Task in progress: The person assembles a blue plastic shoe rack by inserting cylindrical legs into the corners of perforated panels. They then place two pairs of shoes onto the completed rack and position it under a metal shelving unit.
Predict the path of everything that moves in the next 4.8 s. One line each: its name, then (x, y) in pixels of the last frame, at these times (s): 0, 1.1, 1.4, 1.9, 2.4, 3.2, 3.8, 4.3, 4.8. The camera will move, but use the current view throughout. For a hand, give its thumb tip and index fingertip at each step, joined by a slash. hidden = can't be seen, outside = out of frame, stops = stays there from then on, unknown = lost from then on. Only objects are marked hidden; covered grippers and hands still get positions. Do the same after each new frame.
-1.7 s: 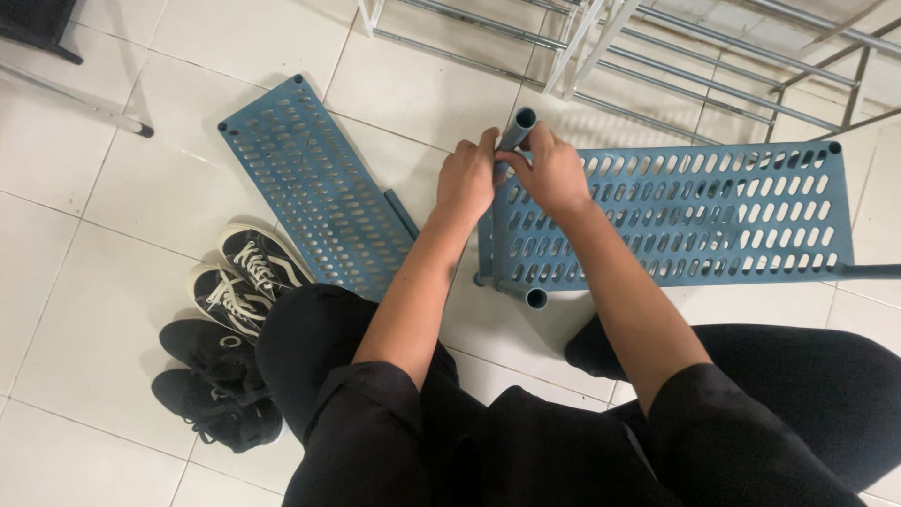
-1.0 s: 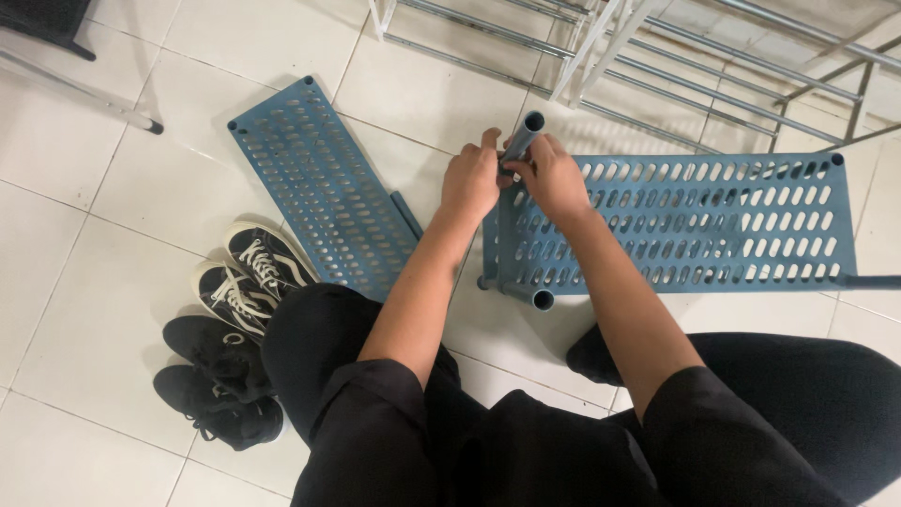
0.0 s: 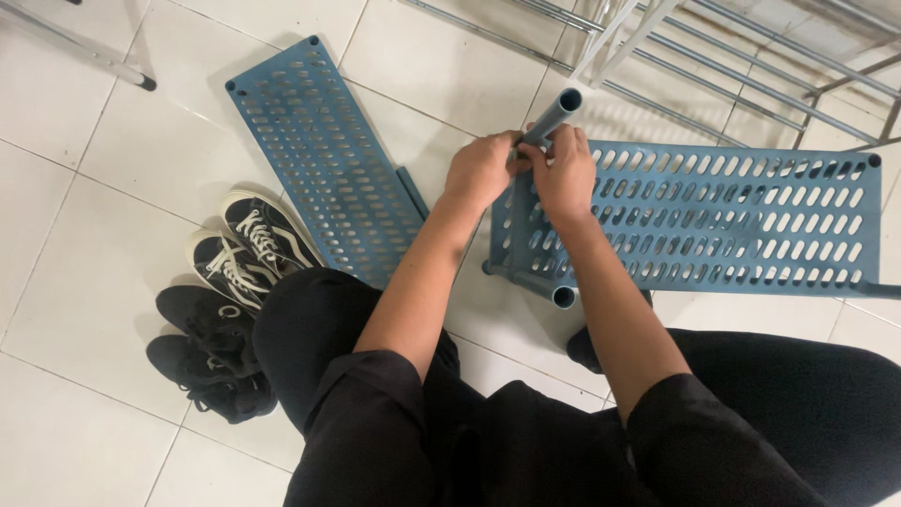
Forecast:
blue plastic shoe rack frame: (693, 218) (693, 218) (693, 218) (693, 218) (693, 218) (685, 225) (636, 215) (640, 228) (602, 192)
blue plastic tube leg: (550, 121) (551, 110) (551, 110) (551, 110) (551, 110) (525, 138) (504, 79) (515, 82) (492, 30)
blue plastic tube leg: (414, 196) (414, 196) (421, 201) (415, 196) (397, 132) (625, 184) (696, 191) (695, 213) outside
left hand: (527, 163)/(522, 142) (422, 206)/(415, 185) (422, 196)/(413, 173) (414, 169)/(398, 153) (407, 77)/(383, 52) (550, 276)/(540, 267) (449, 189)/(444, 181) (562, 204)/(556, 175) (705, 219)/(717, 165)
right hand: (524, 145)/(540, 126) (438, 201)/(439, 198) (437, 200)/(434, 196) (437, 187)/(428, 170) (390, 175)/(388, 144) (610, 218)/(629, 204) (672, 218)/(679, 215) (663, 243)/(678, 212) (858, 177)/(873, 158)

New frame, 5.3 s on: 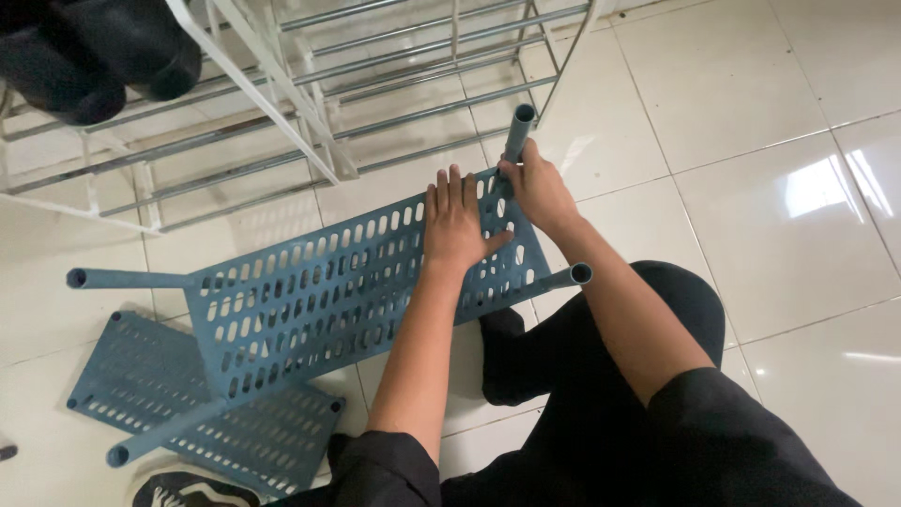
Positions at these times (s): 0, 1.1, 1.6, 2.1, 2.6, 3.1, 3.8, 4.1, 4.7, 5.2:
left hand: (509, 237)/(466, 175) (506, 244)/(465, 177) (508, 241)/(467, 174) (509, 237)/(466, 169) (499, 214)/(467, 174) stops
right hand: (505, 164)/(517, 156) (494, 168)/(518, 163) (504, 170)/(505, 142) (495, 163)/(521, 151) (501, 173)/(507, 150) (496, 169)/(512, 158) (498, 170)/(512, 154) (495, 168)/(521, 161) (500, 165)/(512, 150) (505, 170)/(512, 146)

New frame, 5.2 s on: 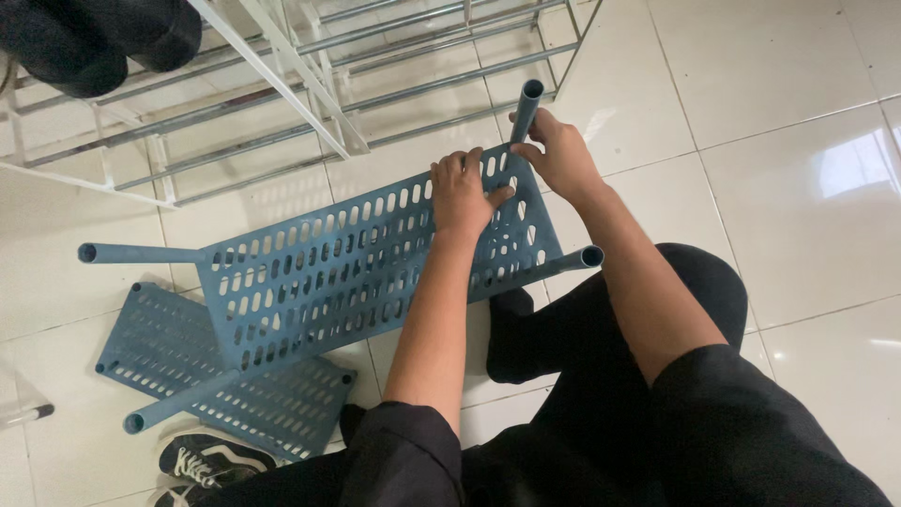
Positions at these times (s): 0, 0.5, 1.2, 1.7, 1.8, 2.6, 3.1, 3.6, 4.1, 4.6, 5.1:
blue perforated shelf panel: (225, 377) (225, 377) (225, 377) (225, 377) (225, 377) (194, 348) (158, 383) (143, 448) (174, 345) (309, 202) (294, 157)
left hand: (511, 193)/(477, 150) (511, 191)/(475, 149) (391, 327)/(367, 295) (307, 371)/(295, 364) (292, 376)/(276, 367) (325, 386)/(284, 356) (285, 394)/(225, 374) (151, 462)/(103, 470) outside (29, 358)/(67, 342) (14, 319)/(63, 290)
right hand: (515, 147)/(522, 122) (513, 144)/(527, 129) (383, 336)/(364, 300) (355, 295)/(331, 279) (344, 290)/(316, 275) (332, 360)/(334, 344) (270, 349)/(280, 338) (199, 372)/(206, 363) (357, 188)/(344, 186) outside/(501, 21) (358, 287)/(315, 225)

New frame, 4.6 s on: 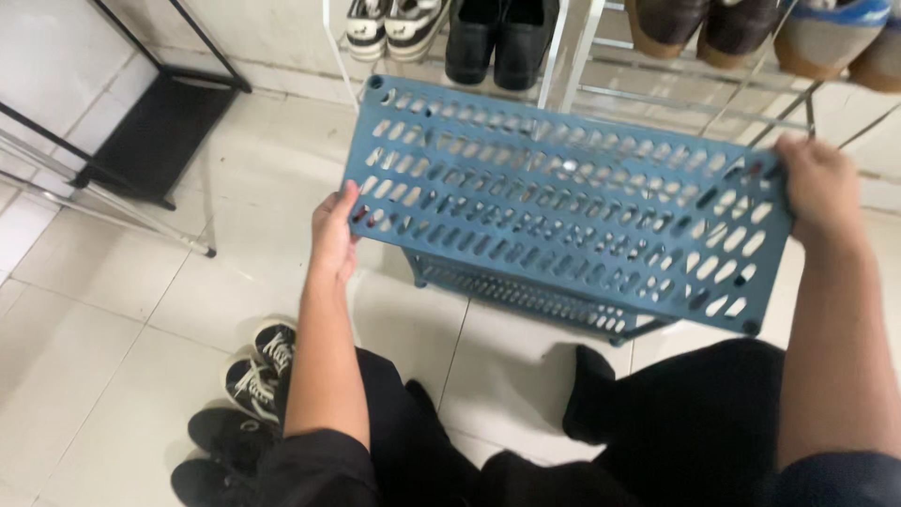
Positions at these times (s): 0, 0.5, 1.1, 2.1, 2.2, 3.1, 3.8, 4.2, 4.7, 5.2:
blue perforated shelf panel: (563, 200) (595, 161) (573, 175) (586, 174) (586, 174) (585, 179) (573, 166) (553, 167) (560, 170) (562, 170)
left hand: (353, 186)/(365, 194) (380, 157)/(398, 162) (388, 168)/(399, 190) (404, 218)/(383, 209) (404, 219)/(382, 211) (400, 221)/(385, 169) (393, 207)/(388, 160) (382, 203)/(367, 163) (490, 231)/(481, 178) (559, 239)/(560, 213)
right hand: (791, 145)/(775, 160) (578, 267)/(586, 206) (574, 237)/(525, 195) (577, 229)/(523, 197) (576, 229)/(524, 197) (567, 236)/(520, 200) (727, 273)/(778, 239) (717, 272)/(754, 233) (714, 272)/(756, 235) (718, 271)/(708, 266)

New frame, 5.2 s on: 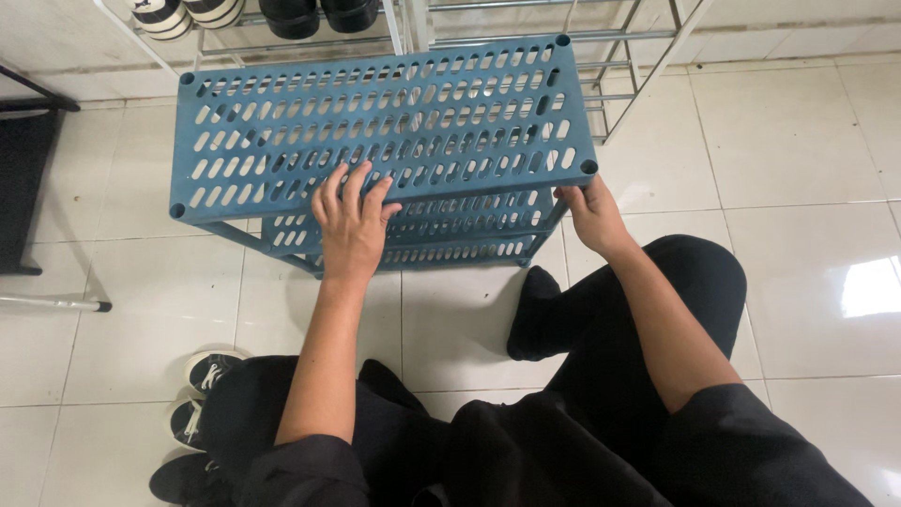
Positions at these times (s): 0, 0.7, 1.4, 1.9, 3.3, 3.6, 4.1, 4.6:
blue plastic shoe rack frame: (408, 208) (408, 208) (408, 208) (408, 208) (416, 246) (420, 251) (399, 250) (395, 233)
blue perforated shelf panel: (380, 127) (380, 122) (381, 122) (403, 124) (410, 162) (398, 164) (394, 172) (399, 190)
left hand: (399, 203)/(386, 178) (396, 201)/(381, 177) (400, 200)/(386, 177) (186, 189)/(220, 188) (237, 318)/(248, 307) (202, 252)/(165, 238) (199, 263)/(202, 242) (224, 300)/(219, 281)
right hand: (567, 184)/(559, 181) (582, 180)/(564, 162) (583, 168)/(570, 163) (600, 171)/(586, 161) (593, 101)/(597, 101) (578, 83)/(582, 77) (462, 183)/(528, 150) (486, 172)/(530, 120)

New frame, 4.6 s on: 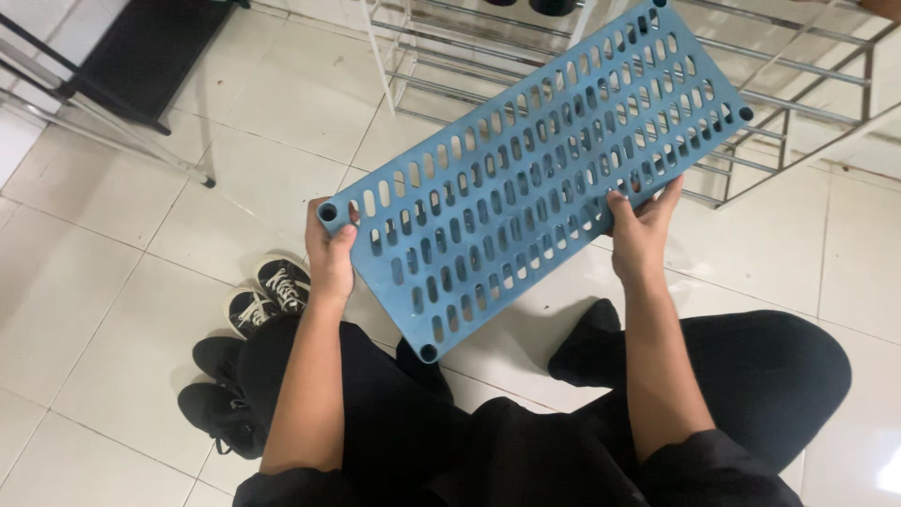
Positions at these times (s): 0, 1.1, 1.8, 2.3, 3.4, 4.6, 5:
blue plastic shoe rack frame: (514, 218) (550, 229) (539, 229) (539, 229) (539, 229) (544, 240) (538, 231)
blue perforated shelf panel: (535, 180) (611, 160) (601, 163) (593, 164) (610, 167) (542, 162) (536, 166)
left hand: (351, 225)/(345, 208) (440, 276)/(422, 257) (434, 282)/(412, 269) (432, 280)/(409, 264) (408, 260)/(403, 251) (343, 201)/(356, 163) (486, 293)/(431, 243)
right hand: (616, 191)/(678, 156) (438, 278)/(424, 228) (442, 283)/(440, 242) (437, 281)/(438, 239) (417, 263)/(446, 256) (596, 213)/(603, 174) (584, 220)/(593, 182)

